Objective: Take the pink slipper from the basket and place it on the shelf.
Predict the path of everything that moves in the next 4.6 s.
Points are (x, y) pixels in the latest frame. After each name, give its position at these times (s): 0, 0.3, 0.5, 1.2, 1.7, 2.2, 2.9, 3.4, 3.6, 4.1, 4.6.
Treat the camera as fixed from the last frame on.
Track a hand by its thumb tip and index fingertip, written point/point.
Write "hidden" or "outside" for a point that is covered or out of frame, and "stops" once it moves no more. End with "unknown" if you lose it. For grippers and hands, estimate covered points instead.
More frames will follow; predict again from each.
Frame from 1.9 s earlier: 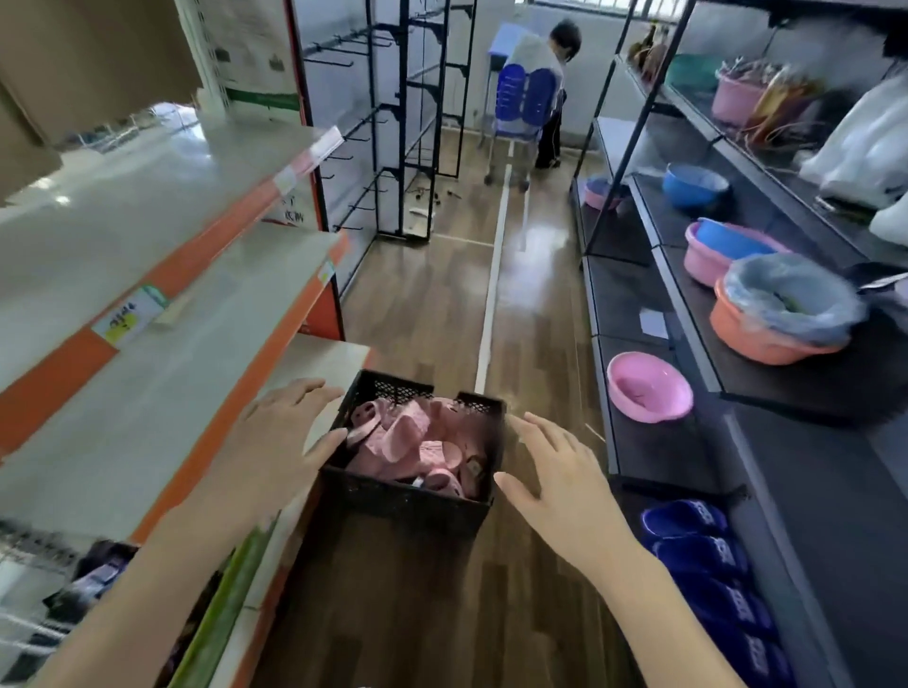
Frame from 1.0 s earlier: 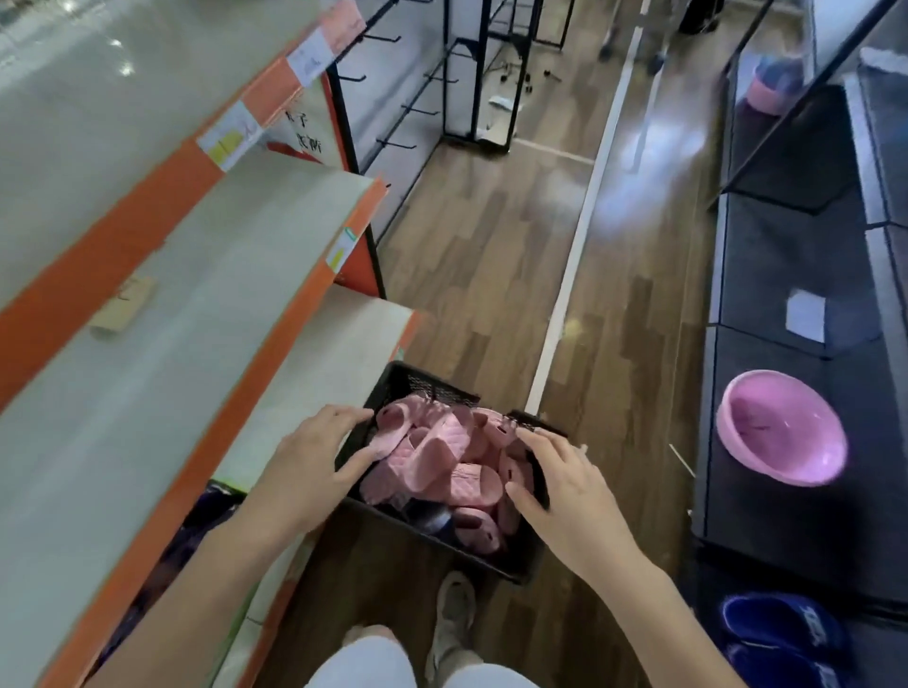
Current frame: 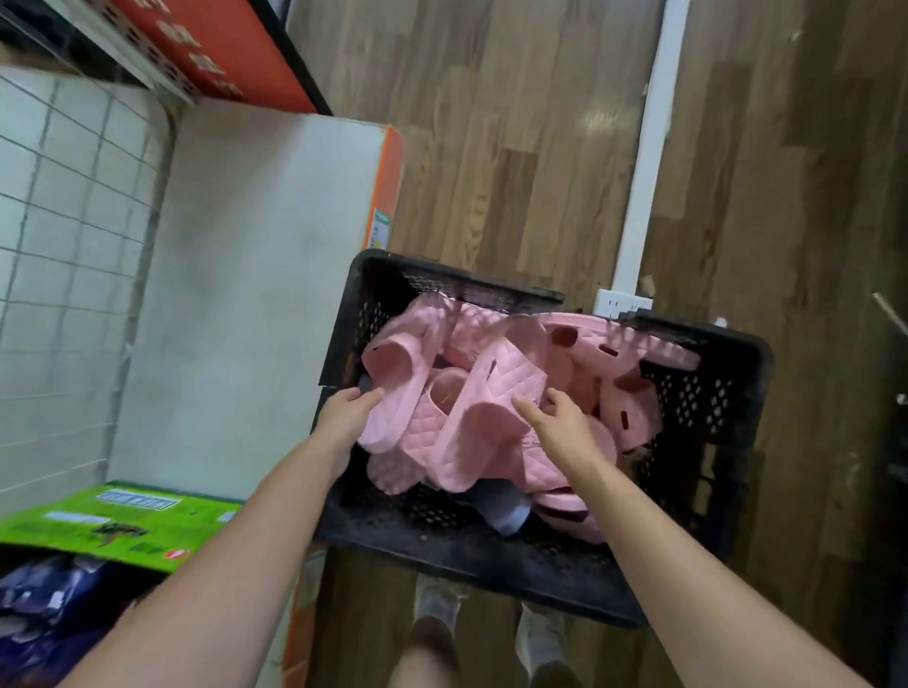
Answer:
pink quilted slipper: (402, 369) (403, 376) (403, 374) (437, 444) hidden hidden hidden hidden hidden hidden hidden
pink quilted slipper: (485, 407) (485, 404) (486, 406) (568, 481) hidden hidden hidden hidden hidden hidden hidden
left hand: (384, 392)/(366, 399) (416, 391)/(384, 411) (402, 402)/(397, 417) (401, 496)/(394, 483) unknown
right hand: (514, 398)/(525, 391) (502, 383)/(512, 396) (495, 389)/(513, 401) (560, 458)/(608, 449) unknown

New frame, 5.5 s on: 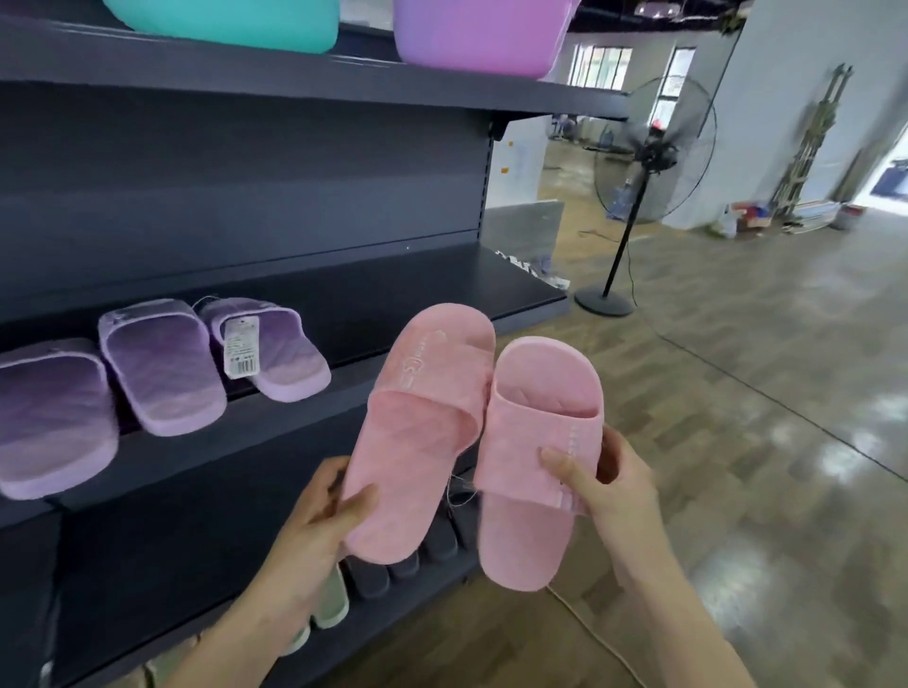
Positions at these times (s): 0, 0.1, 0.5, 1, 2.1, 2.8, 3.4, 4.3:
pink quilted slipper: (421, 430) (441, 408) (423, 338) (357, 314) (360, 315) (360, 315) hidden hidden
pink quilted slipper: (539, 461) (546, 424) (498, 345) (424, 314) (422, 309) (422, 309) hidden hidden
left hand: (394, 508)/(383, 471) (428, 469)/(407, 447) (423, 377)/(406, 376) (356, 338)/(351, 334) (386, 372)/(365, 346) outside unknown
right hand: (543, 460)/(561, 421) (555, 421)/(565, 390) (508, 315)/(507, 321) (420, 262)/(434, 278) (435, 318)/(425, 286) (286, 497)/(245, 461) unknown

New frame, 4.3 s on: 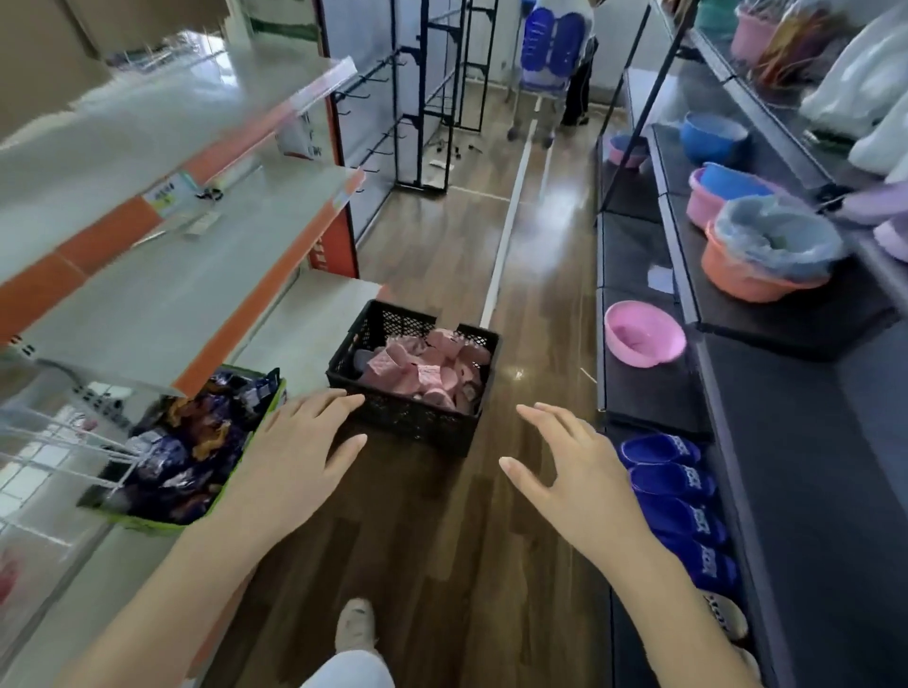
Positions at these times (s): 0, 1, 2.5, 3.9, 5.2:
pink quilted slipper: (383, 367) (383, 367) (386, 358) (380, 299) (508, 158)
pink quilted slipper: (428, 377) (428, 377) (428, 377) (435, 308) (566, 204)
left hand: (363, 430)/(364, 391) (362, 214)/(361, 219) (387, 360)/(374, 356) (385, 299)/(374, 299) (517, 162)/(517, 158)
right hand: (499, 453)/(511, 395) (432, 241)/(444, 228) (434, 381)/(450, 387) (438, 307)/(458, 301) (575, 211)/(607, 182)

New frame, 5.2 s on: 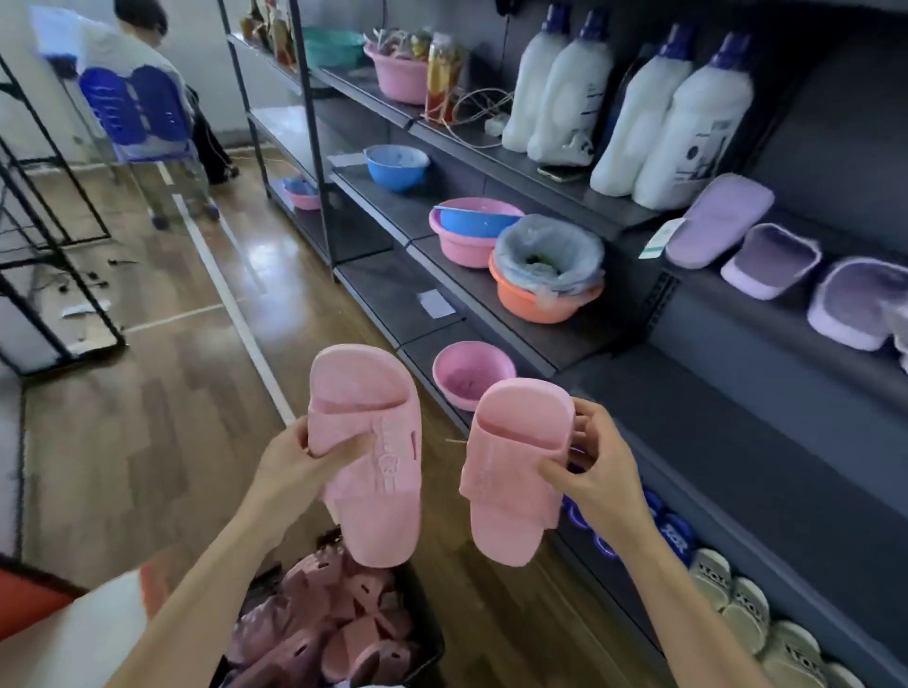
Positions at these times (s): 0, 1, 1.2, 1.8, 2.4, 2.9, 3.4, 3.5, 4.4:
pink quilted slipper: (367, 454) outside outside hidden hidden hidden hidden hidden hidden
pink quilted slipper: (516, 470) outside hidden hidden hidden hidden hidden hidden hidden
left hand: (375, 435)/(357, 417) outside/(764, 679) outside unknown
right hand: (528, 464)/(553, 408) outside unknown

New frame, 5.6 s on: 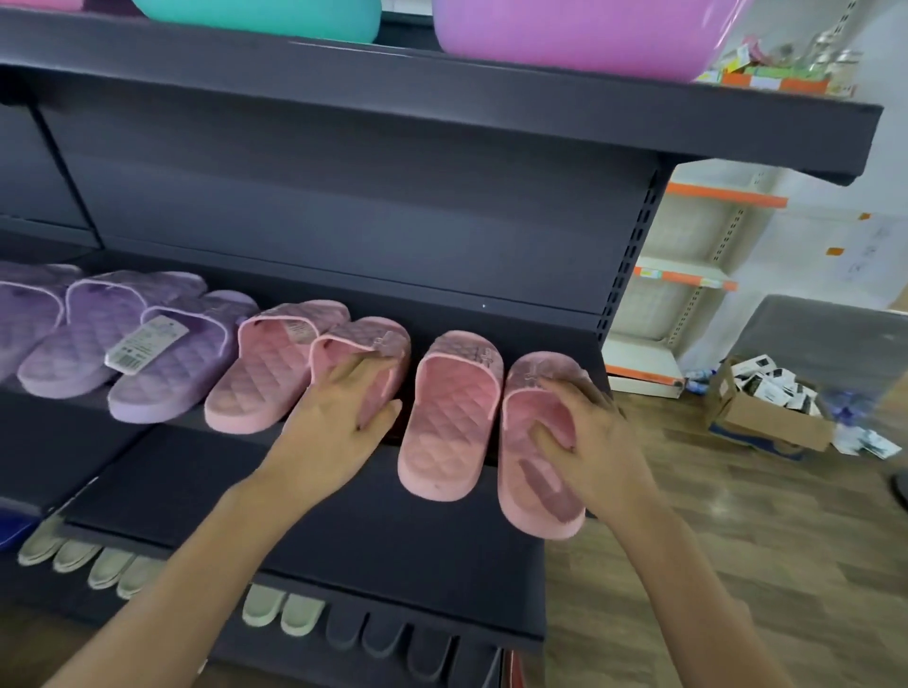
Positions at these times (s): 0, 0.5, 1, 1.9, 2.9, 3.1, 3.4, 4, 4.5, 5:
pink quilted slipper: (542, 443) (477, 478) hidden hidden hidden hidden hidden hidden hidden hidden
left hand: (402, 401)/(402, 361) outside/(12, 509) outside unknown
right hand: (530, 420)/(535, 387) (244, 546)/(284, 477) outside outside unknown

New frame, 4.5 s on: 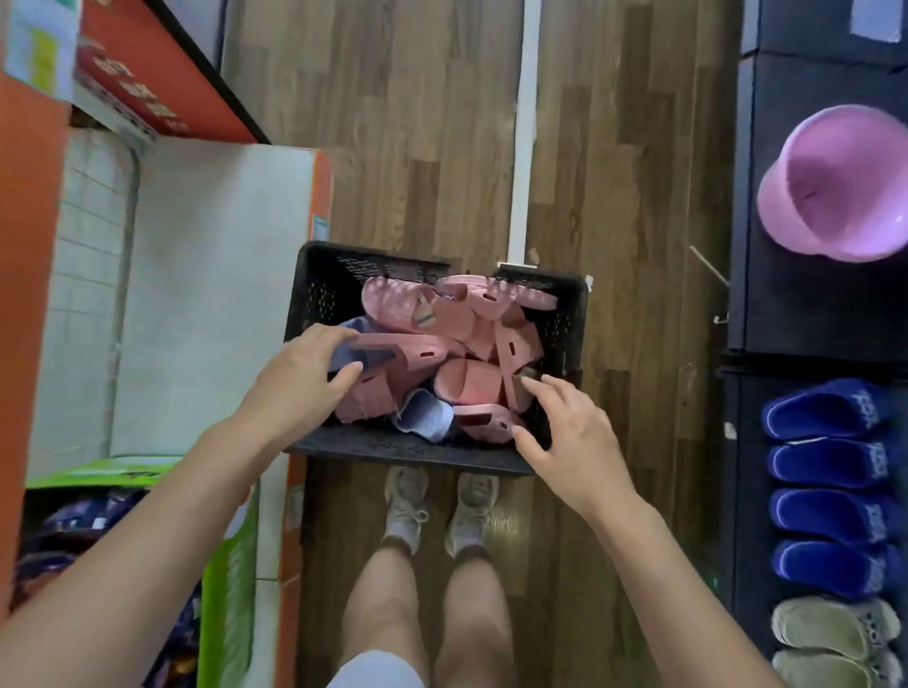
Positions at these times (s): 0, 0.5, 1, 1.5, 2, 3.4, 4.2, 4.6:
pink quilted slipper: (397, 362) (397, 362) (397, 362) (384, 381) (373, 392) (350, 428) (382, 407) (386, 400)
pink quilted slipper: (485, 421) (485, 421) (485, 421) (494, 393) (505, 366) (398, 390) (346, 401) (348, 397)
pink slipper with tag: (470, 382) (470, 382) (470, 382) (470, 382) (470, 382) (470, 382) (462, 400) (474, 395)
left hand: (358, 361)/(356, 330) (411, 364)/(405, 329) (419, 362)/(412, 334) (400, 373)/(377, 368) (385, 391)/(370, 378) (408, 372)/(394, 363) (347, 377)/(343, 375) (352, 374)/(337, 373)
right hand: (513, 421)/(523, 369) (496, 407)/(505, 378) (491, 419)/(491, 407) (512, 397)/(513, 392) (526, 357)/(536, 353) (485, 374)/(487, 365) (451, 382)/(472, 380) (475, 383)/(498, 360)

